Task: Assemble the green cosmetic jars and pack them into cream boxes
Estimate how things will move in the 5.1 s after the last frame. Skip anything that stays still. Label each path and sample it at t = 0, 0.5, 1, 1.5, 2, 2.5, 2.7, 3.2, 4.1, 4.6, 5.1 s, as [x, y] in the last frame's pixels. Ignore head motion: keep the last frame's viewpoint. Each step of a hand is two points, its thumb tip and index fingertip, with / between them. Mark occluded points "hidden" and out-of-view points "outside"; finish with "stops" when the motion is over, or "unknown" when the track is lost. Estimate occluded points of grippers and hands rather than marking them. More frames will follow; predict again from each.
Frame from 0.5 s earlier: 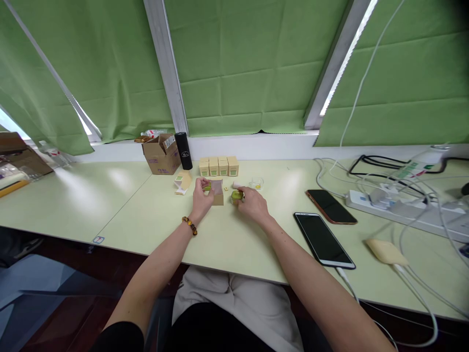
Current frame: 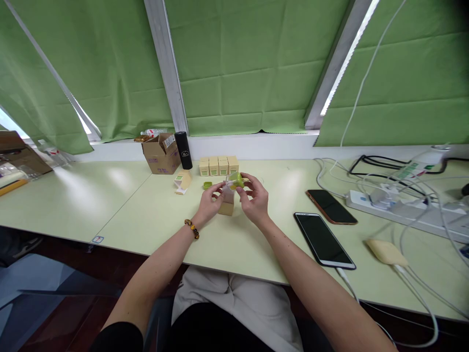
green cosmetic jar: [235, 181] [233, 188] [230, 194] [226, 199] [226, 203] [228, 203] [228, 203] hidden hidden hidden hidden
left hand: [225, 193]/[227, 184] [218, 195]/[225, 184] [217, 197]/[224, 185] [218, 197]/[225, 185] [218, 198]/[225, 185] [219, 196]/[225, 186] [221, 197]/[221, 188] [225, 198]/[222, 190] [217, 195]/[221, 192] [221, 198]/[223, 199] [223, 201]/[221, 204]
right hand: [238, 187]/[239, 174] [234, 193]/[234, 184] [233, 202]/[229, 193] [231, 196]/[227, 199] [230, 199]/[228, 201] [239, 192]/[237, 186] [237, 197]/[238, 185] [231, 197]/[234, 188] [230, 195]/[231, 195] [231, 198]/[229, 199] [232, 201]/[230, 203]

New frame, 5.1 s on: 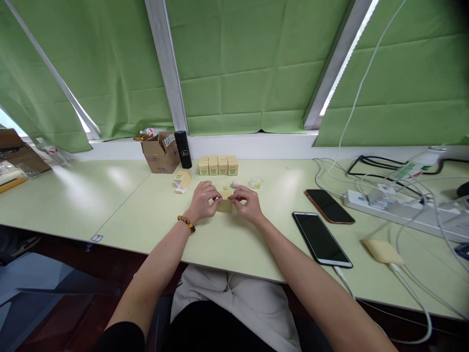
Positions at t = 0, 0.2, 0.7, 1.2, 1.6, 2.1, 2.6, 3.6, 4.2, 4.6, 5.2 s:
cream cardboard box: [225, 203] [225, 203] [226, 201] [226, 200] [225, 198] [237, 176] [249, 166] [242, 162] stops
green cosmetic jar shell: [207, 184] [207, 184] [207, 184] [207, 184] [207, 184] [207, 184] [207, 184] [207, 184] [207, 184] [207, 184] [216, 182]
left hand: [222, 200]/[221, 203] [222, 200]/[219, 205] [211, 196]/[215, 199] [211, 197]/[215, 198] [209, 195]/[213, 195] [210, 195]/[215, 194] [213, 197]/[219, 195] [215, 199]/[222, 197] [216, 200]/[221, 199] [203, 189]/[202, 176] [214, 189]/[217, 178]
right hand: [232, 200]/[229, 202] [232, 201]/[230, 202] [242, 197]/[241, 190] [236, 206]/[232, 191] [226, 208]/[229, 188] [240, 182]/[242, 167] [251, 169]/[254, 161] [245, 172]/[243, 168] [231, 196]/[229, 194] [230, 204]/[226, 203] [227, 196]/[224, 193]

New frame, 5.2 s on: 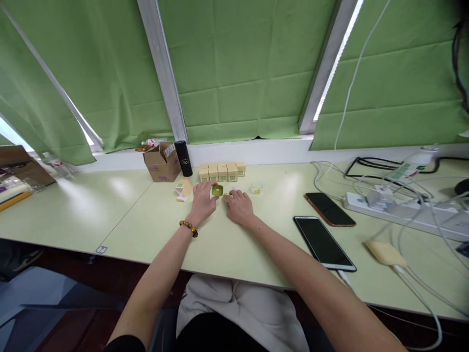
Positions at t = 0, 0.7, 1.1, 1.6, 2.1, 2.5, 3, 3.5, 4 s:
green cosmetic jar shell: [217, 190] [220, 193] [221, 193] [224, 199] [227, 202] [227, 201] [220, 193] [226, 197] [227, 200]
left hand: [215, 196]/[217, 185] [222, 199]/[219, 188] [217, 190]/[218, 195] [221, 191]/[226, 203] [233, 209]/[230, 194] [232, 207]/[230, 195] [221, 197]/[219, 185] [224, 202]/[225, 190] [228, 206]/[228, 192]
right hand: [228, 202]/[225, 199] [239, 204]/[236, 197] [234, 198]/[236, 198] [230, 200]/[232, 201] [231, 199]/[233, 199] [232, 198]/[233, 199] [235, 194]/[238, 192] [233, 197]/[232, 195] [233, 200]/[228, 199]

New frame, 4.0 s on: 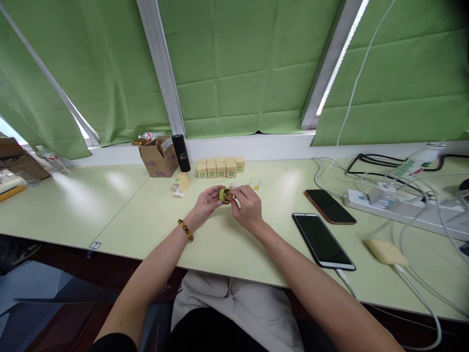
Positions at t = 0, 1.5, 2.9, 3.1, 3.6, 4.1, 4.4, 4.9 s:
left hand: [225, 202]/[225, 188] [225, 199]/[220, 186] [220, 193]/[217, 195] [218, 191]/[217, 195] [225, 201]/[224, 186] stops

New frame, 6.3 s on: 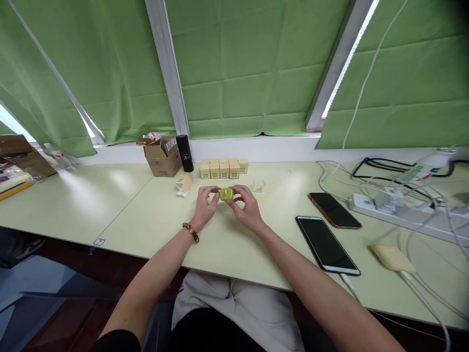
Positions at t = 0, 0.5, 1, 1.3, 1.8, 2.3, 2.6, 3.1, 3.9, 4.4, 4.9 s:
green cosmetic jar shell: [226, 195] [225, 194] [215, 188] [214, 187] [217, 188] [222, 192] [223, 193] [225, 196] [227, 197] [224, 192] [224, 196]
white inner jar cup: hidden hidden [236, 188] [236, 187] [237, 189] [236, 192] [234, 194] [233, 196] [234, 198] [230, 197] [229, 199]
left hand: [219, 192]/[222, 191] [228, 199]/[226, 186] [213, 188]/[212, 181] [213, 189]/[211, 181] [217, 193]/[215, 181] [226, 202]/[219, 187] [228, 203]/[222, 188] [230, 205]/[225, 190] [231, 204]/[227, 191] [230, 199]/[228, 184] [231, 197]/[233, 196]
right hand: [227, 199]/[228, 188] [233, 195]/[233, 186] [240, 193]/[235, 183] [240, 189]/[235, 186] [241, 188]/[236, 191] [236, 193]/[236, 189] [233, 194]/[232, 192] [231, 195]/[229, 195] [232, 193]/[228, 197] [230, 193]/[236, 191] [230, 202]/[225, 193]

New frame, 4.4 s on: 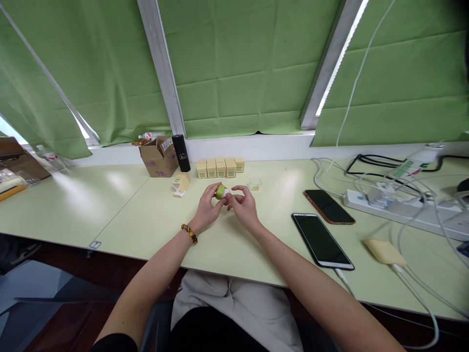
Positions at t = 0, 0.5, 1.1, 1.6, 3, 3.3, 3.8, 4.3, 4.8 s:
green cosmetic jar shell: [221, 192] [221, 196] [220, 196] [221, 195] [219, 195] [218, 195] [222, 193] [234, 192] [227, 197]
left hand: [227, 198]/[224, 183] [227, 196]/[230, 195] [228, 197]/[229, 192] [227, 197]/[228, 190] [230, 197]/[229, 192] [228, 195]/[229, 196] [225, 193]/[229, 197] [221, 196]/[220, 181] [223, 202]/[228, 190]
right hand: [227, 193]/[232, 190] [227, 201]/[222, 192] [226, 201]/[223, 195] [228, 200]/[222, 189] [228, 202]/[221, 190] [226, 202]/[221, 190] [223, 202]/[226, 186] [228, 196]/[230, 186] [220, 200]/[226, 187]

